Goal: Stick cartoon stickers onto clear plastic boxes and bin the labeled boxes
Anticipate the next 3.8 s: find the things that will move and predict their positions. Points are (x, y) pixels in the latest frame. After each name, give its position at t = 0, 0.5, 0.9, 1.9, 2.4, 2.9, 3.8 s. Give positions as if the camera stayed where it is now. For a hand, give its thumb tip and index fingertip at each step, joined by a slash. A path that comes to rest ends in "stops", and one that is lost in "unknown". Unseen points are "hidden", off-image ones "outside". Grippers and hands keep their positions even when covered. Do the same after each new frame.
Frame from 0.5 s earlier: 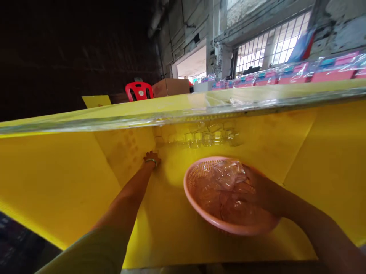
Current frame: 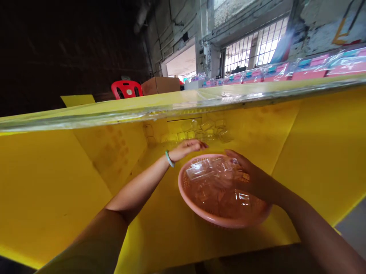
pink plastic colander basket: (224, 190) (224, 190) (224, 190) (224, 190) (224, 190) (224, 190) (240, 197)
clear plastic box: hidden hidden (229, 162) (233, 196) (233, 196) (233, 196) hidden
left hand: (202, 148)/(203, 149) (192, 141)/(190, 140) (205, 173)/(207, 173) (170, 143)/(168, 140) unknown
right hand: (227, 179)/(227, 150) (222, 180)/(224, 150) (242, 162)/(242, 137) (282, 213)/(282, 189) (260, 222)/(259, 203) (265, 216)/(266, 200) (275, 210)/(266, 212)

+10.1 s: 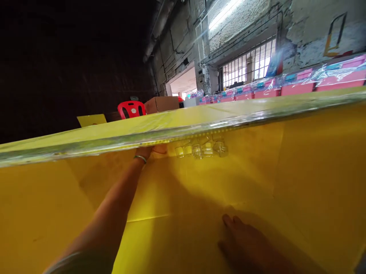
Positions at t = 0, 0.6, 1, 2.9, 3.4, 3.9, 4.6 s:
pink plastic colander basket: hidden (198, 164) (234, 182) stops
left hand: (163, 147)/(160, 139) (176, 165)/(179, 161) (197, 160)/(196, 162) unknown
right hand: (225, 242)/(224, 219) (224, 239)/(226, 217) (224, 230)/(224, 227) (221, 224)/(221, 221) (222, 225)/(221, 218) (221, 223)/(223, 220) (222, 211)/(218, 209)

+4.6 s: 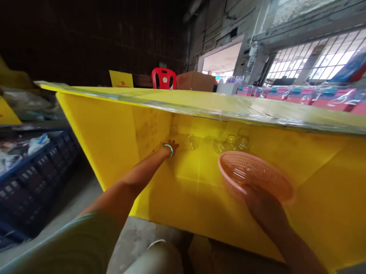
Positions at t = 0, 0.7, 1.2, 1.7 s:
left hand: (176, 154)/(179, 147) (187, 132)/(190, 133) unknown
right hand: (244, 193)/(238, 190) (221, 149)/(221, 150) unknown

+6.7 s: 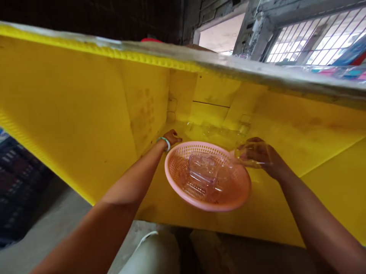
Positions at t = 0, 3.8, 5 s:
right hand: (243, 151)/(247, 147) (272, 171)/(261, 165) (297, 210)/(305, 196)

